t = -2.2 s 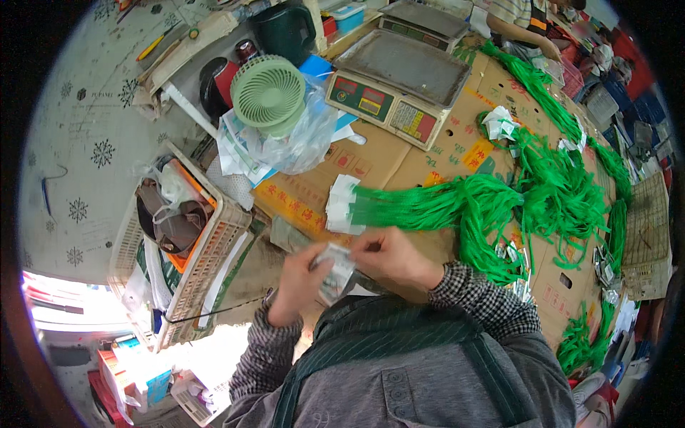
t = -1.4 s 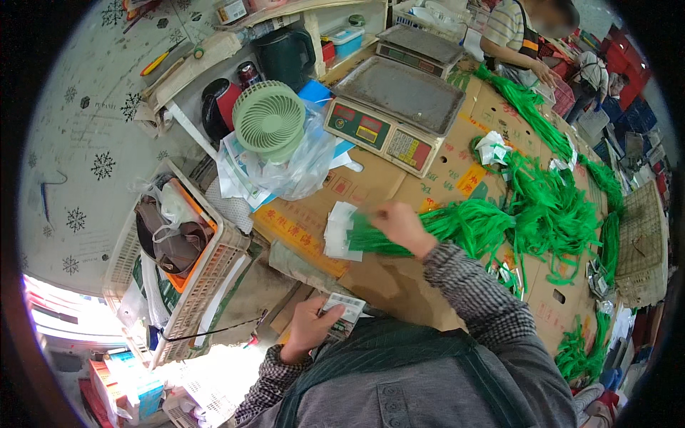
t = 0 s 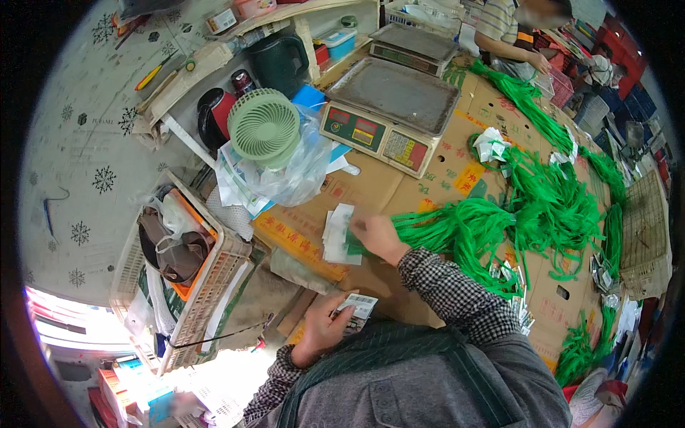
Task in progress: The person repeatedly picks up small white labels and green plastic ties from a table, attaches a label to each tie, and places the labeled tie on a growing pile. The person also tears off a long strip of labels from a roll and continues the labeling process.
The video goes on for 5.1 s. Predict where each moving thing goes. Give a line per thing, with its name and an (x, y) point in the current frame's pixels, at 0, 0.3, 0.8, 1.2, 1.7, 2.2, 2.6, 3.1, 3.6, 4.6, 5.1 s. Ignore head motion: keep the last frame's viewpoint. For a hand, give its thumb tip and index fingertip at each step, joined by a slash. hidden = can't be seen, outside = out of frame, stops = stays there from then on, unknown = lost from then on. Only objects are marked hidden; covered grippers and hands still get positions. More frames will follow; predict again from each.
strip of printed barcode labels: (356, 311) (340, 300) (359, 282) (359, 283) (353, 290) (342, 334) (365, 326) (373, 315) (372, 334) (355, 313) (360, 286)
green plastic tie with white tag: (348, 219) (364, 220) (384, 267) (385, 267) (373, 269) (383, 261) (385, 272) (379, 276) (455, 314) hidden hidden
green plastic tie with white tag: hidden hidden hidden hidden hidden hidden hidden hidden hidden (365, 236) (376, 269)
left hand: (352, 308)/(353, 295) (333, 288)/(332, 287) (359, 277)/(344, 282) (360, 277)/(347, 283) (354, 276)/(345, 281) (344, 290)/(350, 290) (364, 285)/(364, 265) (362, 281)/(366, 278) (372, 327)/(374, 329) (357, 306)/(352, 309) (368, 278)/(361, 281)
right hand: (354, 230)/(356, 224) (372, 222)/(370, 217) (386, 270)/(380, 267) (386, 271)/(378, 267) (378, 276)/(376, 272) (394, 261)/(394, 262) (390, 276)/(387, 272) (386, 271)/(386, 267) (438, 300)/(442, 298) (378, 235)/(374, 234) (386, 269)/(378, 264)

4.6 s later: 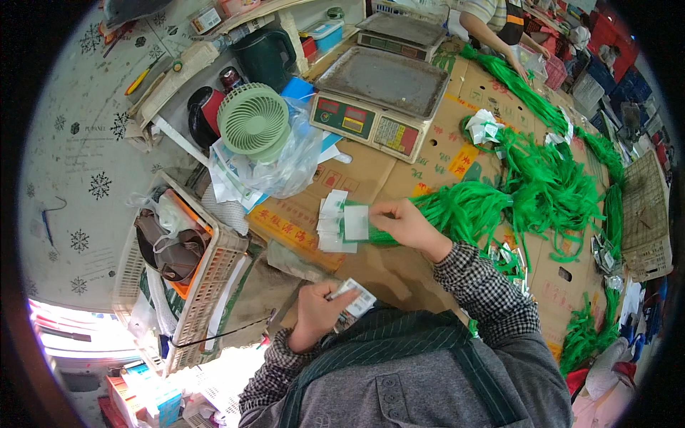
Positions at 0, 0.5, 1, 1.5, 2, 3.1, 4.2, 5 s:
strip of printed barcode labels: (352, 302) (355, 273) (355, 273) (324, 277) (355, 313) (371, 319) (347, 329) (388, 184)
green plastic tie with white tag: (359, 223) (367, 254) (366, 256) (379, 253) (366, 258) (374, 266) (362, 270) (362, 270)
left hand: (353, 293)/(349, 297) (363, 264)/(357, 268) (363, 262)/(359, 265) (322, 267)/(322, 272) (353, 277)/(355, 265) (379, 280)/(380, 290) (368, 325)/(374, 331) unknown
right hand: (372, 221)/(368, 220) (381, 255)/(372, 250) (380, 257)/(371, 252) (393, 247)/(390, 245) (382, 260)/(380, 252) (371, 250)/(374, 251) (328, 337)/(330, 325) (449, 391)/(450, 390)

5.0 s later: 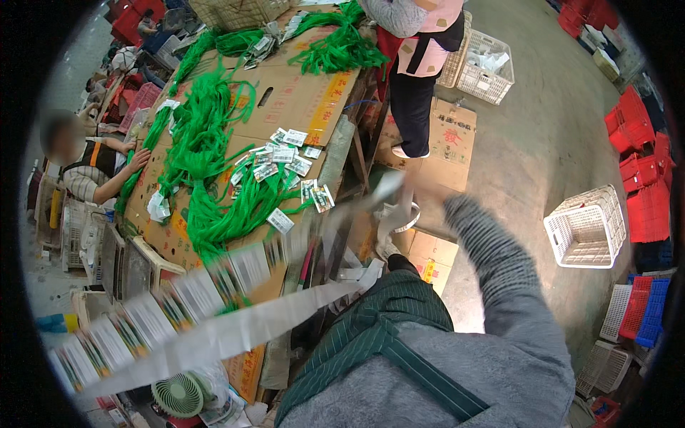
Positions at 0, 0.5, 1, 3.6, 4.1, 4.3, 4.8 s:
strip of printed barcode labels: (193, 300) (189, 306) (179, 326) outside (154, 269) (120, 369) (100, 335)

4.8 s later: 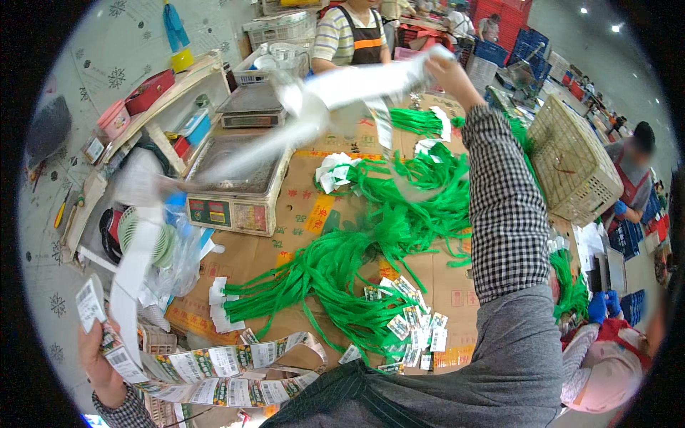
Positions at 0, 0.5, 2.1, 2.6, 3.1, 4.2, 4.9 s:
strip of printed barcode labels: (144, 230) (232, 275) (273, 364) (252, 352) (239, 377) (236, 387) outside
left hand: (93, 317)/(99, 301) (129, 331)/(130, 306) unknown
right hand: (433, 66)/(432, 63) (428, 74)/(427, 75) (273, 326)/(267, 320) (270, 343)/(263, 335) (267, 341)/(262, 337) (243, 370)/(234, 363) (267, 341)/(259, 337)

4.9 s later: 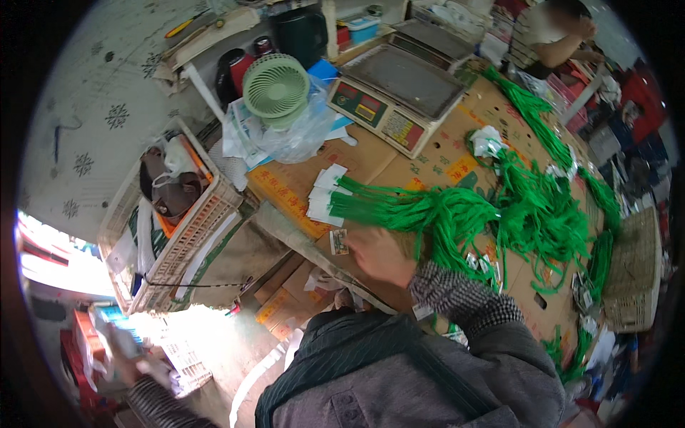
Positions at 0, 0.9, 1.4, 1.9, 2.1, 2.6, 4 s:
strip of printed barcode labels: (257, 374) (301, 277) (321, 279) (326, 268) (337, 272) (346, 266) (334, 245)
green plastic tie with white tag: (340, 242) (303, 255) (317, 266) hidden hidden hidden hidden
green plastic tie with white tag: hidden hidden hidden hidden hidden (338, 181) (355, 230)
left hand: (129, 321)/(136, 311) (304, 262)/(304, 260) (321, 269)/(326, 261) (322, 261)/(326, 266) (333, 266)/(334, 266) (345, 263)/(353, 250) (338, 238)/(329, 242)
right hand: (354, 253)/(347, 245) (314, 266)/(315, 260) (328, 268)/(330, 269) (342, 242)/(342, 237) (353, 186)/(356, 186) (340, 185)/(341, 176) (363, 235)/(356, 233)

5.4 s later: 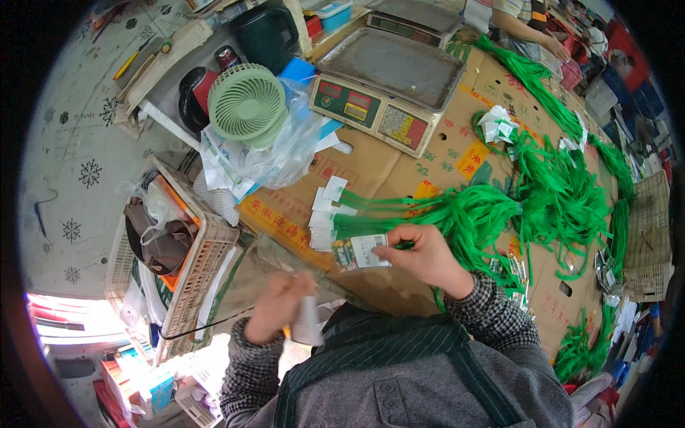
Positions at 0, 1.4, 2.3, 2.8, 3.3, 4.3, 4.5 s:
strip of printed barcode labels: (307, 319) (340, 338) (347, 332) (348, 294) (350, 326) (348, 293) (347, 292)
green plastic tie with white tag: (364, 251) (439, 304) hidden hidden hidden hidden hidden
green plastic tie with white tag: (336, 188) (336, 188) (341, 181) (359, 259) (366, 268) (368, 278) (367, 278)
left hand: (309, 289)/(310, 294) (331, 319)/(356, 317) (356, 339)/(358, 327) (352, 278)/(348, 278) (354, 320)/(353, 314) (359, 285)/(339, 288) (357, 285)/(335, 287)
right hand: (379, 251)/(380, 249) (434, 296)/(445, 290) (354, 183)/(355, 181) (375, 256)/(369, 250) (380, 266)/(375, 261) (376, 280)/(366, 273) (375, 280)/(366, 274)

